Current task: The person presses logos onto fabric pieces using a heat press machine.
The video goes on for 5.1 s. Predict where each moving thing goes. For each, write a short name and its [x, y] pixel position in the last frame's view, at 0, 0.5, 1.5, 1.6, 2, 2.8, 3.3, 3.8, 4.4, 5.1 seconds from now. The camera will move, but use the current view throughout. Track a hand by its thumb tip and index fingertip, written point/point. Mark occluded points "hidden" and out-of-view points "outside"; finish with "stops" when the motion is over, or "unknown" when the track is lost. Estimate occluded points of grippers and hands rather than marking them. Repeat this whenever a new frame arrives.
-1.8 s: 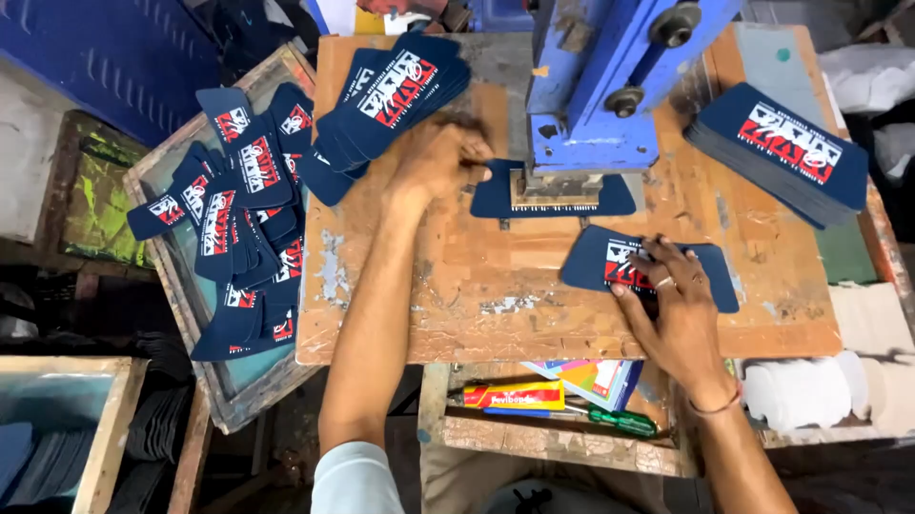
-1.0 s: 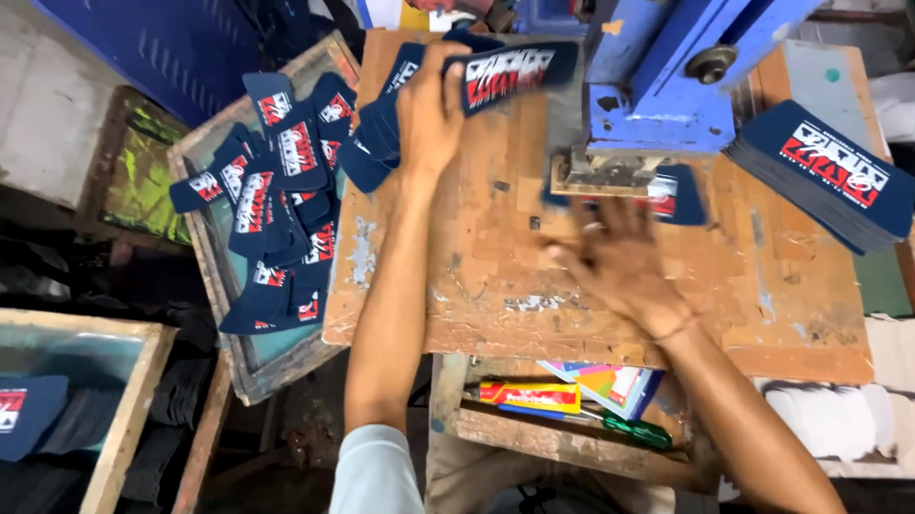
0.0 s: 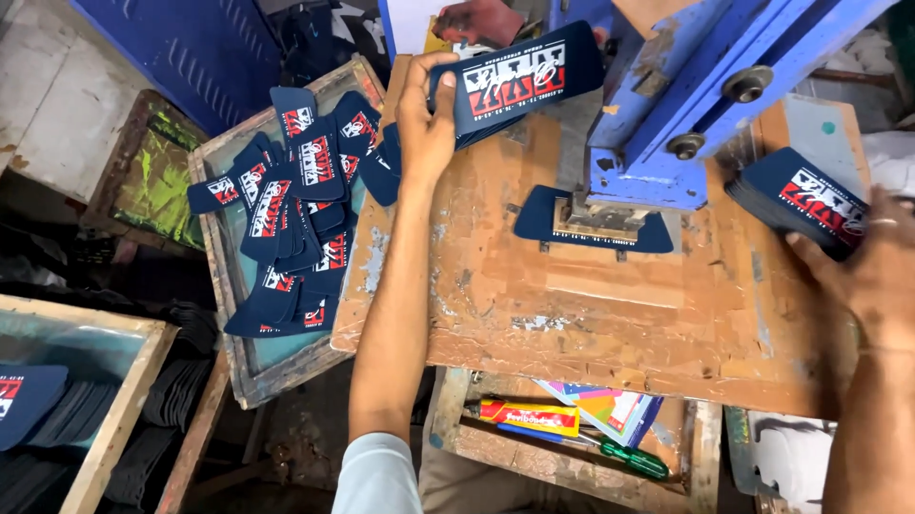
navy logo fabric piece: [515, 79] [460, 107] hidden hidden hidden hidden hidden hidden hidden hidden
navy logo fabric piece: [593, 221] [593, 221] [519, 93] [513, 77] [514, 70] [461, 103] [461, 103] [461, 103] hidden hidden
navy logo fabric piece: [821, 200] [672, 314] [610, 226] [607, 223] [604, 221] [604, 221] [613, 216] [547, 96] [509, 71] [492, 75]
navy logo fabric piece: hidden [847, 210] [847, 210] [847, 210] [847, 210] [701, 304] [691, 310] [623, 214] [602, 223] [602, 223]
navy logo fabric piece: hidden hidden hidden hidden hidden [848, 207] [848, 207] [848, 207] [848, 207] [692, 317]
left hand: [450, 74]/[453, 60] [531, 174]/[532, 153] [466, 84]/[477, 70] [456, 76]/[464, 64] [451, 73]/[455, 60] [511, 133]/[513, 131] [562, 198]/[560, 177] [507, 95]/[514, 84] [443, 68]/[441, 58] [426, 74]/[426, 65]
right hand: [798, 233]/[866, 190] [647, 336]/[671, 300] [534, 287]/[555, 230] [522, 280]/[548, 226] [582, 364]/[598, 306] [659, 338]/[694, 292] [626, 359]/[656, 307] [567, 271]/[592, 221] [584, 367]/[594, 309] [689, 349]/[709, 314]

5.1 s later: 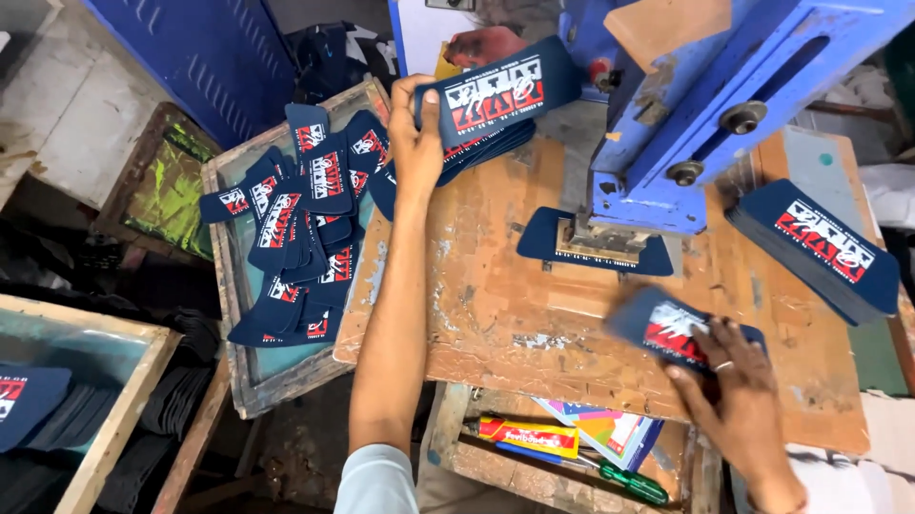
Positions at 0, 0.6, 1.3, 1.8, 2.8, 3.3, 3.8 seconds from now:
navy logo fabric piece: [496, 94] [472, 125] [472, 125] hidden hidden hidden hidden
navy logo fabric piece: [595, 243] [595, 243] [563, 145] [517, 151] hidden hidden hidden
navy logo fabric piece: [683, 334] [696, 332] [679, 354] [667, 372] [601, 424] stops
bunch of navy printed fabric pieces: [440, 153] [440, 153] [440, 153] [465, 148] [300, 278] [312, 248] [257, 253]
left hand: [433, 91]/[433, 82] [563, 209]/[564, 197] [534, 137]/[539, 123] [478, 155]/[413, 118] [300, 296]/[262, 285] [313, 260]/[273, 249] [256, 254]/[227, 223]
right hand: [680, 366]/[700, 333] [659, 349]/[674, 323] [659, 351]/[674, 325] [654, 345]/[669, 321] [660, 350]/[676, 334] stops

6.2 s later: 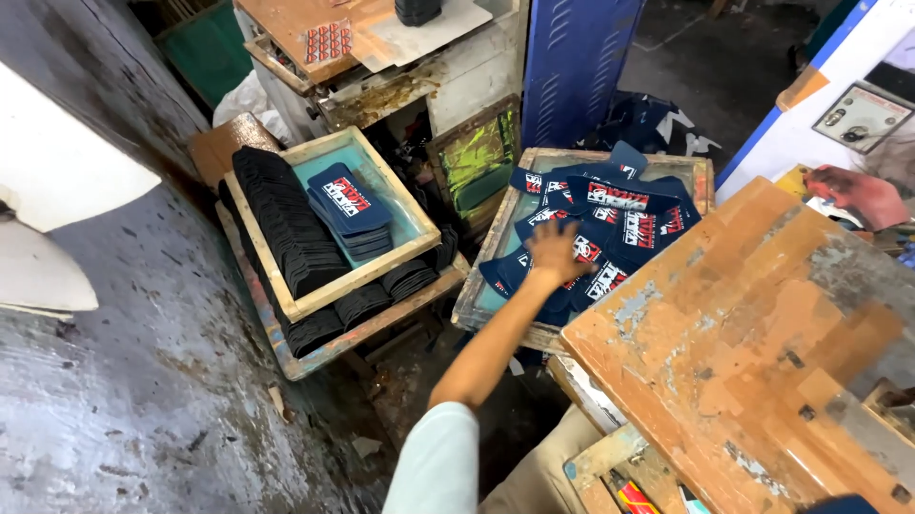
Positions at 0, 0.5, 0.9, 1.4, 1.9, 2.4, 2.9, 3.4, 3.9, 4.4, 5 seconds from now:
navy logo fabric piece: [844, 507] [844, 507] [844, 507] outside outside [914, 413] [871, 402] stops
bunch of navy printed fabric pieces: [586, 250] [546, 260] [549, 251] stops
navy logo fabric piece with black backing: hidden [608, 213] [608, 213] [608, 213] [608, 213] [608, 213] [608, 213] [613, 212] [591, 208] [611, 210] [611, 210]
left hand: [597, 268]/[579, 223] [514, 259]/[501, 234] [519, 269]/[511, 250] [642, 254]/[639, 213] [802, 362]/[816, 343] [791, 363]/[818, 335] [680, 219]/[695, 186] [591, 226]/[589, 210] [575, 215]/[571, 206] [741, 193]/[750, 166] [782, 249]/[790, 223]

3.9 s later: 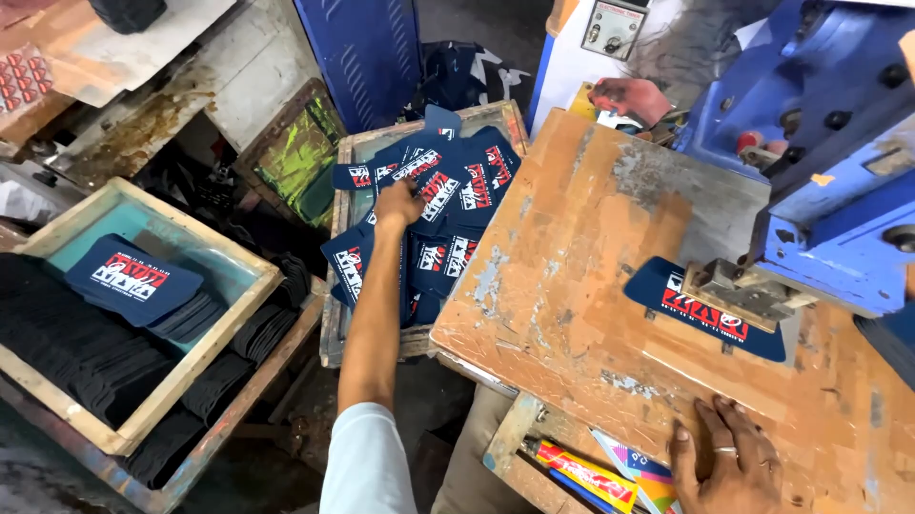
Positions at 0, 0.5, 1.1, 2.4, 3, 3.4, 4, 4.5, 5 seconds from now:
navy logo fabric piece: [705, 308] [705, 308] [705, 308] [664, 184] [648, 153] [639, 156] [583, 177] stops
navy logo fabric piece: outside outside [896, 353] [729, 306] [680, 298] [680, 298] [680, 298] [703, 293] [662, 172]
navy logo fabric piece: hidden hidden outside outside outside outside [776, 410] [777, 409] [714, 301]
navy logo fabric piece with black backing: [433, 190] [455, 194] stops
left hand: [424, 200]/[417, 191] [553, 140]/[551, 112] [602, 182]/[600, 156] [616, 166]/[623, 161] [586, 140]/[593, 130] [581, 142]/[587, 133] [613, 210]/[602, 201] [652, 265]/[653, 250] [610, 148]/[621, 142]
right hand: [685, 432]/[704, 406] [670, 425]/[690, 400] [888, 390]/[891, 365] [639, 330]/[672, 295] [631, 407]/[655, 356] [760, 401]/[775, 362] [719, 427]/[768, 393] [682, 432]/[729, 394] [621, 332]/[653, 288]

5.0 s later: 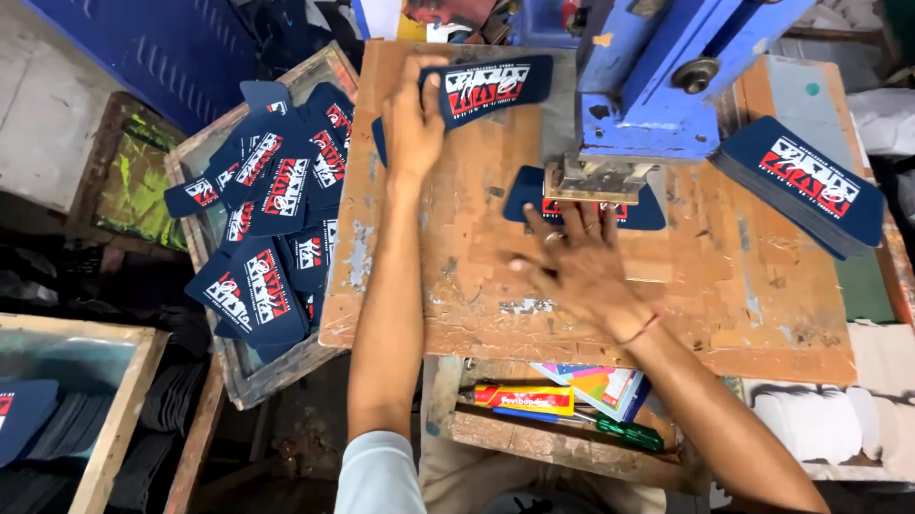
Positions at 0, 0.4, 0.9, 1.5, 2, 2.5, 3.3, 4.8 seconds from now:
navy logo fabric piece: [486, 86] [482, 77] [476, 77] [439, 112] [439, 112] hidden hidden hidden
navy logo fabric piece: [583, 201] [575, 204] [575, 204] [575, 204] [594, 189] [502, 87] [491, 77] [436, 104]
navy logo fabric piece: [808, 177] [808, 177] [808, 177] [672, 287] [675, 288] [702, 212] [580, 196] [588, 203]
navy logo fabric piece: hidden hidden hidden [813, 173] [813, 173] [813, 173] [813, 173] [674, 277]
left hand: [430, 75]/[439, 64] [418, 68]/[424, 56] [411, 71]/[416, 59] [495, 158]/[489, 137] [540, 166]/[541, 151] [444, 68]/[446, 57] [432, 64]/[436, 55] [528, 171]/[526, 152]
right hand: [513, 263]/[531, 205] [529, 311]/[543, 252] [672, 290]/[686, 245] [630, 319]/[656, 272] [603, 344]/[631, 288] [561, 253]/[574, 226] [502, 260]/[523, 211] [651, 291]/[669, 267]

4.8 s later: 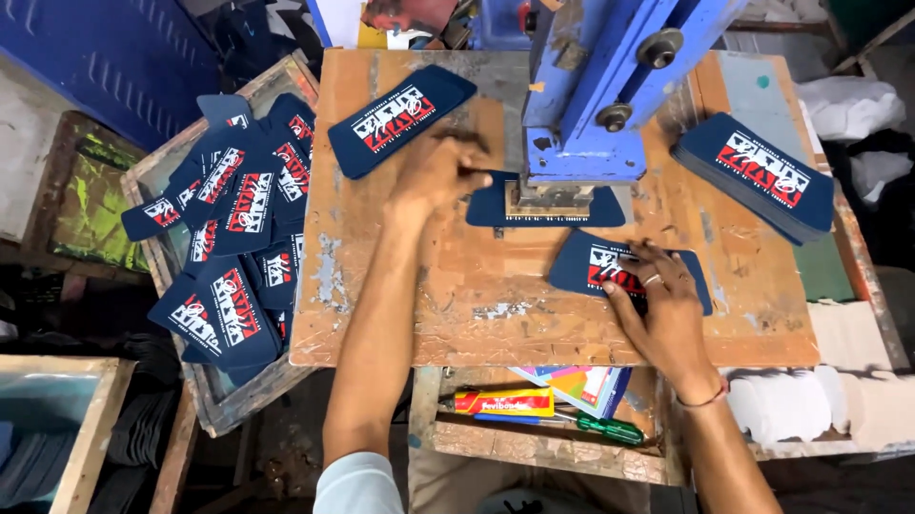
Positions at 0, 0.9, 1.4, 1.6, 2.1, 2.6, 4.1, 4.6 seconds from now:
navy logo fabric piece: [546, 203] [425, 114] [418, 118] [414, 110] [400, 110] [409, 122] hidden hidden
navy logo fabric piece: [629, 271] [542, 202] [539, 204] [539, 204] [539, 204] [546, 209] [416, 103] [388, 136]
navy logo fabric piece: [761, 168] [761, 168] [761, 168] [761, 168] [675, 267] [650, 279] [542, 199] [542, 199]
navy logo fabric piece: hidden hidden hidden hidden [760, 166] [760, 166] [760, 166] [679, 260]
left hand: [486, 174]/[483, 156] [438, 154]/[376, 88] [452, 166]/[406, 101] [416, 152]/[385, 116] [405, 145]/[369, 102] [493, 191]/[491, 174] [365, 99]/[370, 79] [335, 140]/[317, 98]
right hand: [609, 286]/[625, 261] [483, 267]/[496, 210] [510, 308]/[515, 251] [601, 290]/[597, 254] [655, 281]/[665, 258] [621, 292]/[642, 268] [627, 289]/[643, 246] [666, 266]/[666, 253]

